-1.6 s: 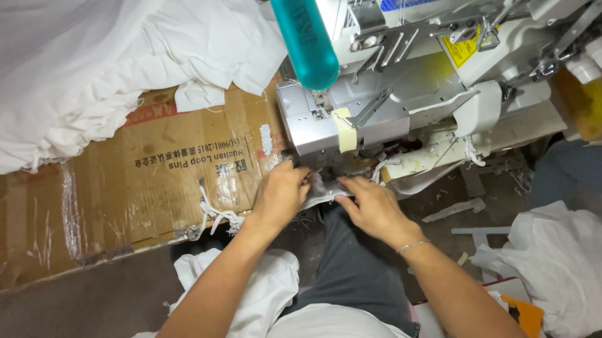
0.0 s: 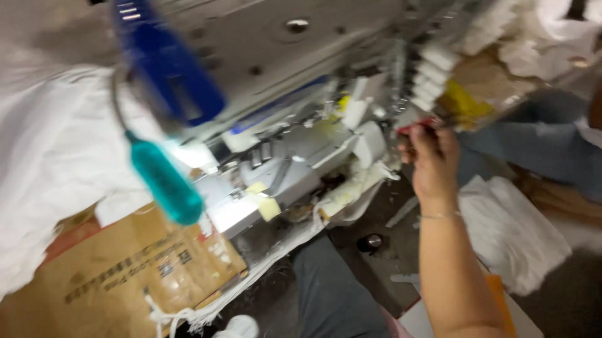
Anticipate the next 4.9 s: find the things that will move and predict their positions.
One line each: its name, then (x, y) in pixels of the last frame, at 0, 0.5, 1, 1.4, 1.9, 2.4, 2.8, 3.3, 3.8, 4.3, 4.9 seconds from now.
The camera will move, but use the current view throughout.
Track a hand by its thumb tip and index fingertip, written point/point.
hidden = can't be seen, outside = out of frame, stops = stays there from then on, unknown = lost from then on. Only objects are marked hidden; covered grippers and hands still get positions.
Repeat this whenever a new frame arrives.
white T-shirt: hidden hidden (109, 301) (87, 317) (128, 322) (247, 304) outside (283, 323) outside outside outside
small red thread snips: (419, 125) (378, 111) hidden hidden hidden hidden hidden hidden hidden hidden hidden
right hand: (416, 126)/(418, 128) (381, 108)/(382, 106) (351, 209)/(346, 200) (166, 291)/(167, 273) outside/(141, 331) (307, 303)/(312, 314) outside outside outside outside outside

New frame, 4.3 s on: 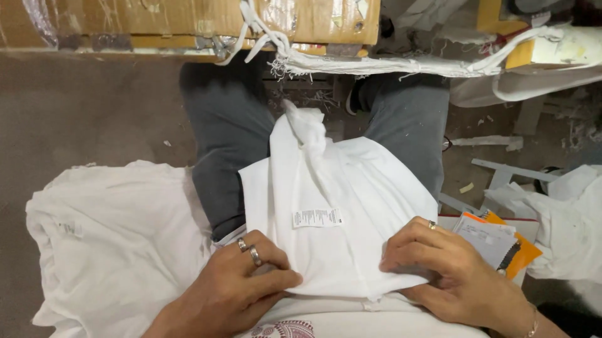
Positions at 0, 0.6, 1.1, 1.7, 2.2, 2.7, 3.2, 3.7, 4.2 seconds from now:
white T-shirt: (334, 211) (325, 208) (325, 210) (321, 210) (327, 202) (300, 149) hidden outside outside
left hand: (292, 279)/(299, 278) (299, 276)/(285, 286) (299, 292)/(273, 303) (287, 284)/(298, 286) (297, 275)/(305, 268) (228, 90)/(241, 107) unknown
right hand: (400, 282)/(383, 269) (367, 270)/(369, 273) (361, 285)/(370, 287) (379, 278)/(370, 280) (372, 296)/(364, 269) (393, 173)/(395, 177) unknown

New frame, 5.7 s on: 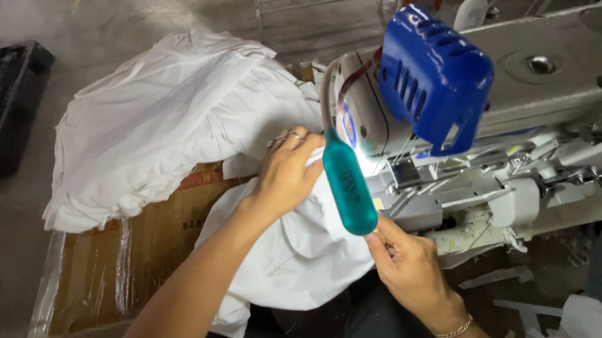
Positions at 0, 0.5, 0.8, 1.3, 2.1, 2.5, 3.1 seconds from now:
white T-shirt: (296, 244) (291, 220) (279, 236) (286, 228) (278, 260) (272, 262) (266, 267)
left hand: (314, 159)/(315, 153) (218, 217)/(249, 219) (195, 219)/(216, 229) (204, 243)/(210, 239) (293, 260)/(286, 246) (300, 261)/(289, 263) (273, 254)/(285, 265)
right hand: (371, 236)/(365, 215) (352, 279)/(350, 270) (337, 300)/(333, 290) (215, 290)/(223, 260) (325, 263)/(331, 271) (317, 264)/(321, 263) (323, 260)/(319, 260)

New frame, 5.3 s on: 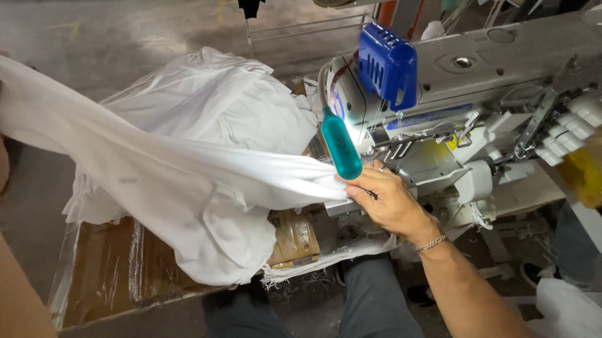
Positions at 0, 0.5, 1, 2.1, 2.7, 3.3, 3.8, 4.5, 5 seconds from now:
white T-shirt: (198, 192) (199, 194) (204, 204) (273, 229) (279, 223) (283, 209) (282, 227) (270, 214) (217, 202)
right hand: (347, 188)/(339, 183) (340, 201)/(338, 199) (334, 228)/(333, 226) (338, 226)/(337, 219) (339, 225)/(339, 218) (340, 225)/(340, 216) (338, 227)/(337, 217) (340, 226)/(337, 214) (334, 244)/(334, 242)

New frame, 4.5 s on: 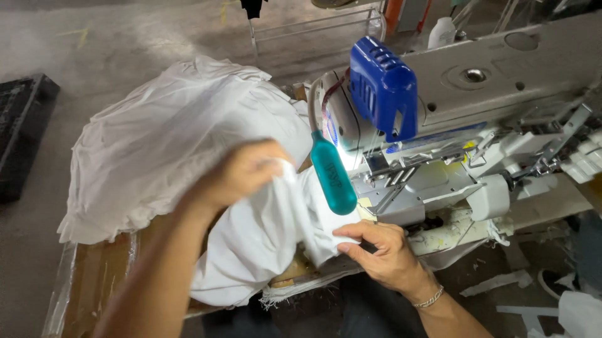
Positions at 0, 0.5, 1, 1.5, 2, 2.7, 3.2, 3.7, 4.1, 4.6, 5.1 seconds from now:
white T-shirt: (263, 235) (203, 227) (206, 237) (240, 241) (262, 246) (265, 241) (270, 245) (270, 242) (263, 238) (260, 243) (261, 243)
left hand: (283, 165)/(288, 171) (9, 170)/outside (40, 167)/(67, 161) (182, 211)/(170, 211) (263, 230)/(257, 230) (220, 209)/(209, 205) (249, 223)/(258, 234) (250, 208)/(284, 204) (229, 207)/(224, 200) (233, 203)/(234, 213) (226, 205)/(230, 220)
right hand: (338, 247)/(336, 233) (331, 268)/(332, 265) (336, 269)/(334, 268) (335, 269)/(333, 262) (339, 267)/(333, 259) (341, 264)/(338, 260) (341, 268)/(335, 262) (341, 250)/(339, 247) (337, 239)/(340, 238) (347, 226)/(333, 211) (333, 238)/(336, 237)

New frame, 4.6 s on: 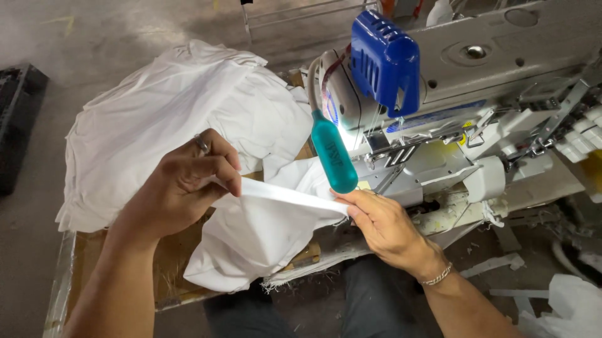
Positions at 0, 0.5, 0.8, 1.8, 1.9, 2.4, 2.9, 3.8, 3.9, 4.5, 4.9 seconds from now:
white T-shirt: (263, 225) (265, 226) (277, 223) (281, 235) (279, 229) (288, 227) (225, 230) (234, 220) (239, 224) (224, 213) (221, 225)
left hand: (236, 187)/(238, 196) (229, 189)/(234, 202) (261, 218)/(265, 229) outside/(306, 320) (263, 295)/(272, 269) (253, 232)/(256, 226) unknown
right hand: (350, 208)/(335, 193) (336, 219)/(338, 219) (343, 237)/(342, 236) (343, 234)/(331, 232) (340, 232)/(329, 227) (341, 226)/(330, 220) (345, 247)/(342, 241) (346, 237)/(336, 233) (348, 238)/(334, 232) (358, 214)/(329, 193) (344, 210)/(329, 195)

